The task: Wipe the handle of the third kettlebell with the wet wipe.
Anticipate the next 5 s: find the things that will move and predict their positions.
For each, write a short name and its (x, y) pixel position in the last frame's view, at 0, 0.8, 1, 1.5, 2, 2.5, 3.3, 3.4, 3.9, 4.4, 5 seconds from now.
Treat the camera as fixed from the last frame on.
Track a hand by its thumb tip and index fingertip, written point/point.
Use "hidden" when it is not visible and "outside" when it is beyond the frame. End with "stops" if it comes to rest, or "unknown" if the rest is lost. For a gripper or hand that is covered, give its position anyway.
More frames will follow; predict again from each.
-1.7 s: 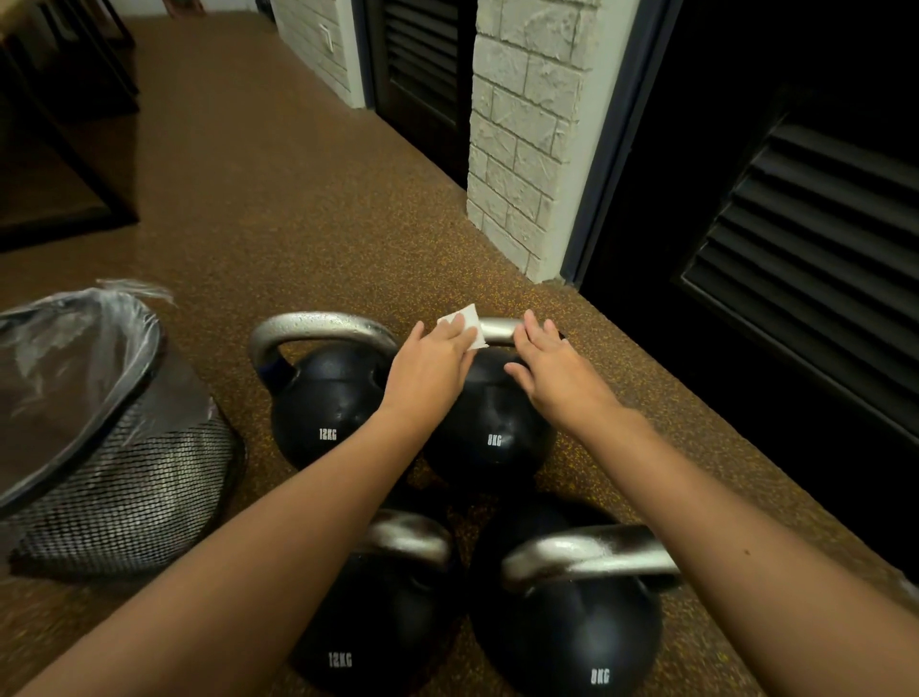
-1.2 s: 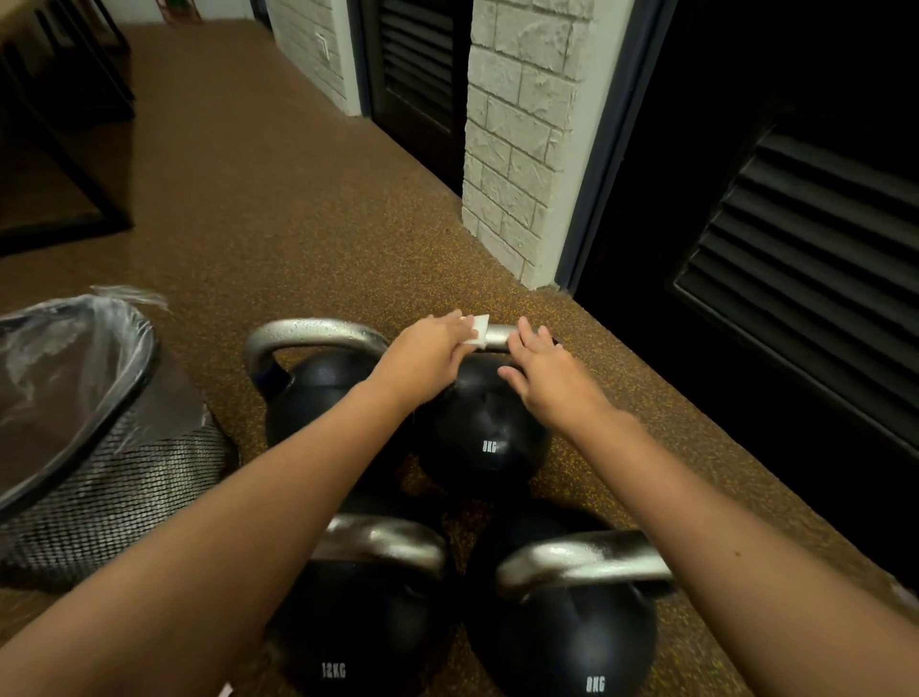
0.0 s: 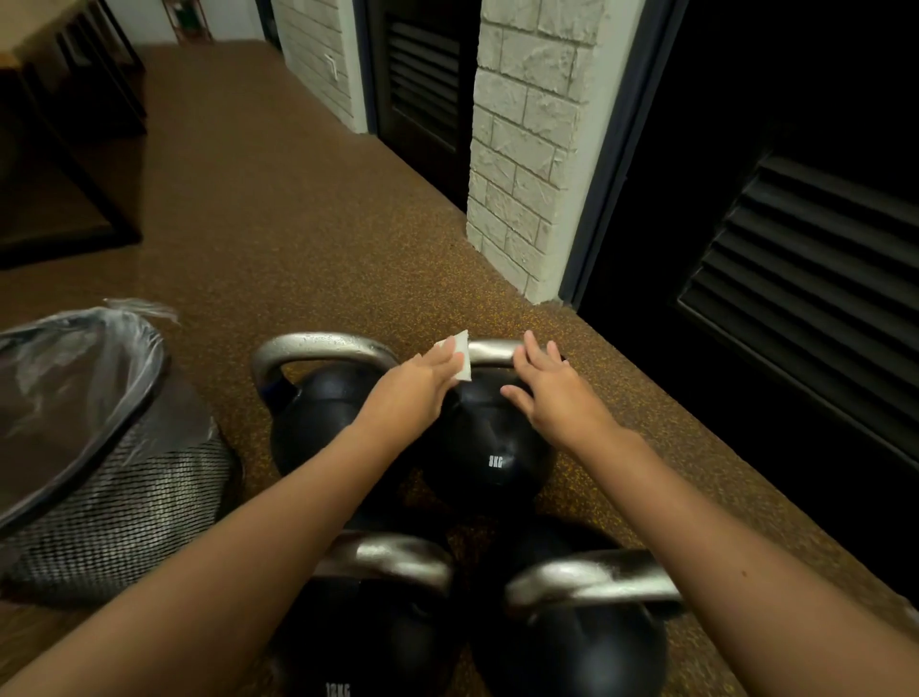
white wet wipe: (458, 355) (451, 351) (468, 348) (448, 346) (426, 364) (433, 357) (434, 368) (435, 366) (441, 355) (449, 350) (461, 352)
left hand: (450, 377)/(465, 347) (451, 369)/(457, 345) (457, 369)/(466, 345) (449, 360)/(450, 344) (424, 356)/(426, 371) (427, 351)/(437, 366) (428, 382)/(428, 364) (433, 377)/(432, 358) (432, 370)/(436, 353) (439, 365)/(447, 346) (447, 373)/(459, 349)

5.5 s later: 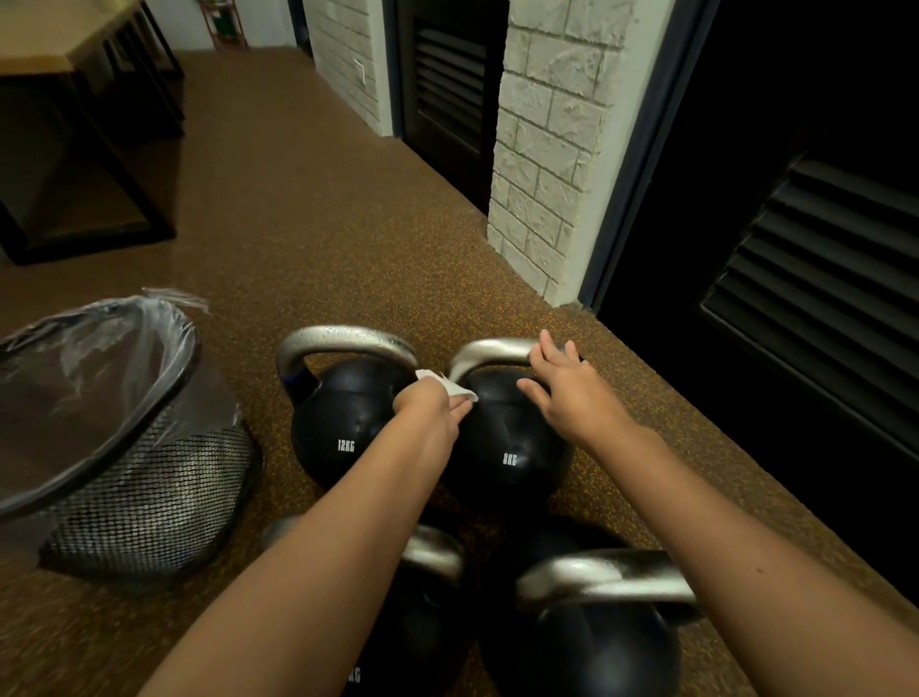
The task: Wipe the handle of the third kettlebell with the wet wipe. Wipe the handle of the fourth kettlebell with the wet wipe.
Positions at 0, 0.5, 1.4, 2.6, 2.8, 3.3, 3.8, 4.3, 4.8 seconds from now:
white wet wipe: (448, 385) (467, 368) (496, 363) (500, 347) (474, 343) (486, 345) (499, 350) (440, 330) (430, 349)
left hand: (436, 387)/(443, 386) (462, 370)/(464, 374) (492, 362)/(500, 364) (479, 371)/(509, 342) (461, 354)/(475, 328) (469, 359)/(487, 337) (487, 373)/(508, 356) (431, 307)/(437, 303) (362, 334)/(370, 313)
right hand: (522, 377)/(531, 339) (522, 379)/(531, 340) (523, 366)/(530, 342) (523, 365)/(527, 343) (523, 363)/(527, 342) (523, 364)/(527, 341) (524, 342)/(527, 333) (455, 333)/(458, 317) (434, 329)/(429, 321)

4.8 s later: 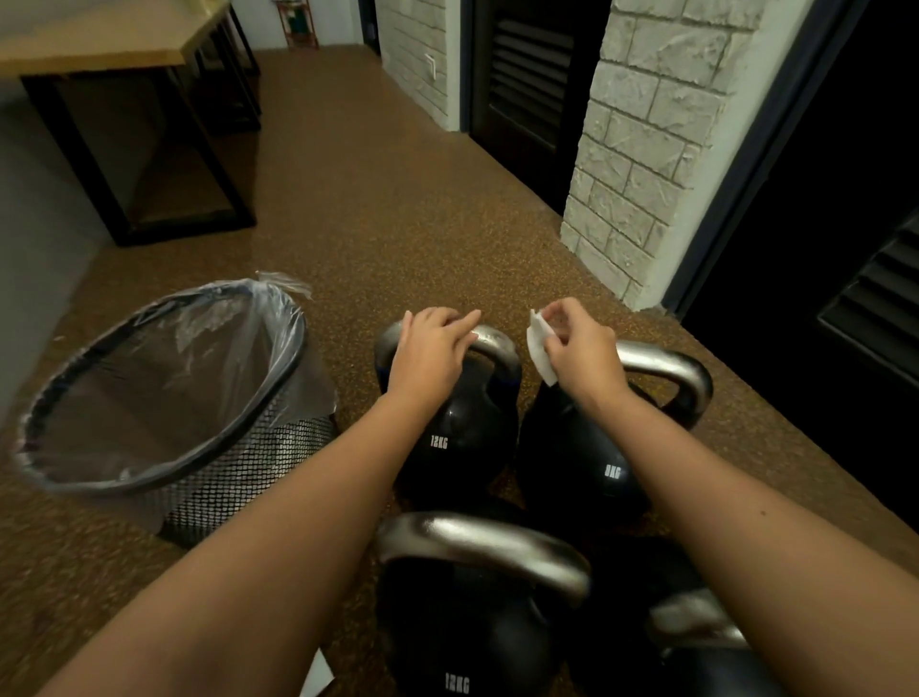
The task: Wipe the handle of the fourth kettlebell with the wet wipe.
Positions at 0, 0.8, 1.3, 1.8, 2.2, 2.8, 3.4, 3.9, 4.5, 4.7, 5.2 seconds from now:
white wet wipe: (541, 348) (518, 358) (523, 370) (519, 366) (513, 386) (502, 389) (512, 342) (520, 346) (520, 362) (520, 363) (504, 334)
left hand: (469, 329)/(475, 307) (465, 320)/(469, 305) (464, 320)/(468, 305) (465, 320)/(469, 305) (463, 320)/(467, 303) (464, 322)/(470, 305) (464, 321)/(471, 310) (465, 321)/(470, 305) (449, 334)/(454, 302) stops
right hand: (548, 328)/(541, 319) (529, 356)/(514, 331) (533, 360)/(521, 337) (527, 361)/(517, 338) (526, 369)/(525, 352) (518, 379)/(525, 358) (525, 348)/(510, 326) (522, 342)/(502, 329) (524, 361)/(515, 326) (529, 366)/(514, 332) (524, 354)/(505, 323)

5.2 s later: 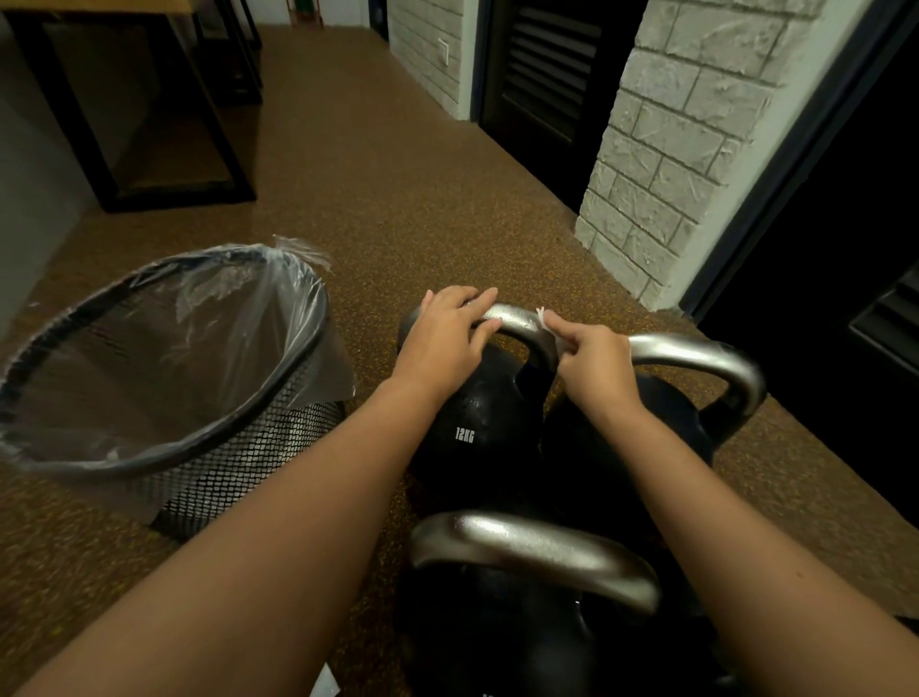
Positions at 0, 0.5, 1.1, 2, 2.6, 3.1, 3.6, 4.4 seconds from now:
white wet wipe: (546, 320) (548, 328) (546, 335) (540, 345) (518, 342) (570, 341) (537, 313) (539, 326)
right hand: (567, 342)/(546, 309) (563, 377)/(538, 321) (554, 371)/(536, 322) (535, 345)/(537, 369) (506, 343)/(515, 373) (592, 347)/(594, 329) (564, 344)/(544, 309) (547, 374)/(527, 324)

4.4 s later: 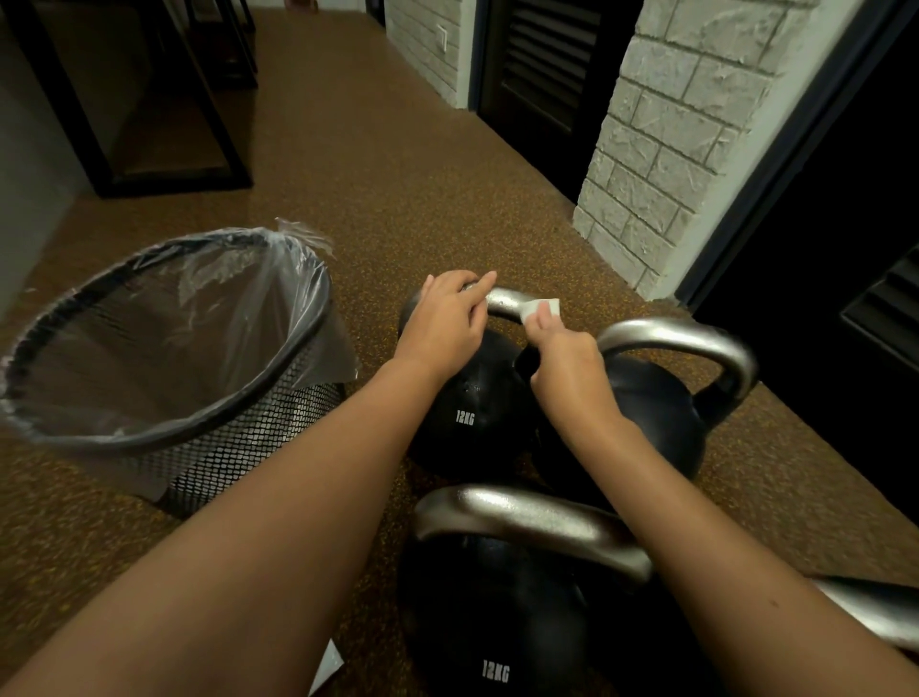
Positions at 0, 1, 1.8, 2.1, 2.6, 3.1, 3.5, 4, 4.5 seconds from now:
right hand: (547, 357)/(527, 308) (559, 325)/(532, 302) (556, 338)/(530, 290) (561, 365)/(521, 307) (555, 368)/(523, 311) (553, 312)/(527, 304) (540, 304)/(519, 306) (562, 310)/(534, 291) (558, 334)/(535, 290)

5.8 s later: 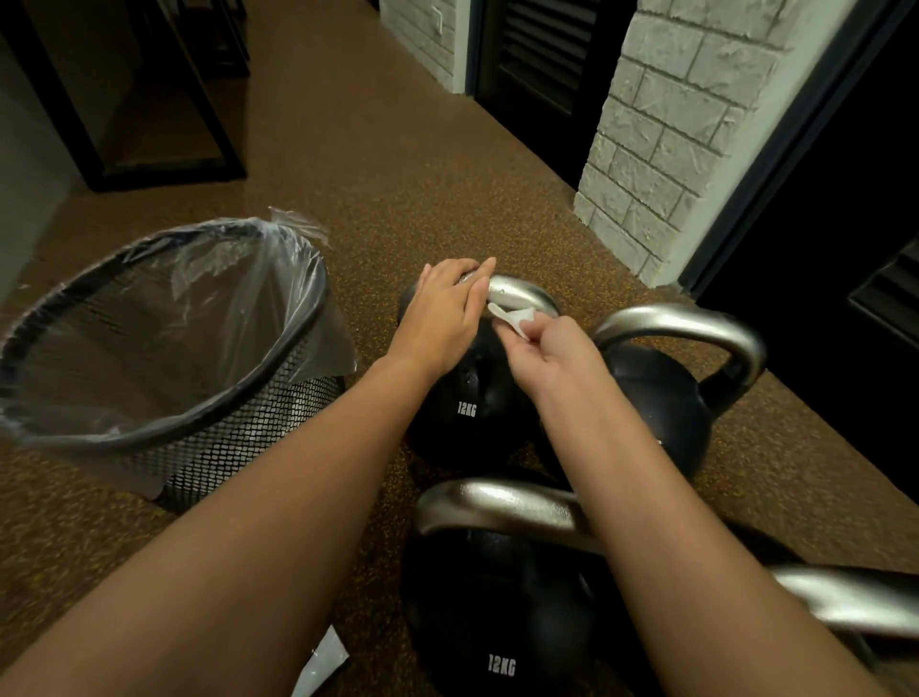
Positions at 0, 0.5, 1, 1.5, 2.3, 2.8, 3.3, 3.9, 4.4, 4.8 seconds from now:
white wet wipe: (513, 318) (512, 316) (531, 306) (516, 273) (501, 271) (519, 288) (545, 292) (528, 282) (527, 288) (556, 324)
left hand: (477, 276)/(488, 256) (475, 275)/(492, 258) (478, 274)/(488, 263) (474, 277)/(491, 259) (450, 267)/(457, 267) stops
right hand: (519, 332)/(516, 318) (510, 310)/(510, 363) (553, 325)/(535, 312) (541, 310)/(514, 273) (529, 320)/(495, 271) (556, 351)/(510, 294) (556, 306)/(525, 285) (560, 305)/(530, 266) (553, 353)/(514, 293) (572, 349)/(553, 310)

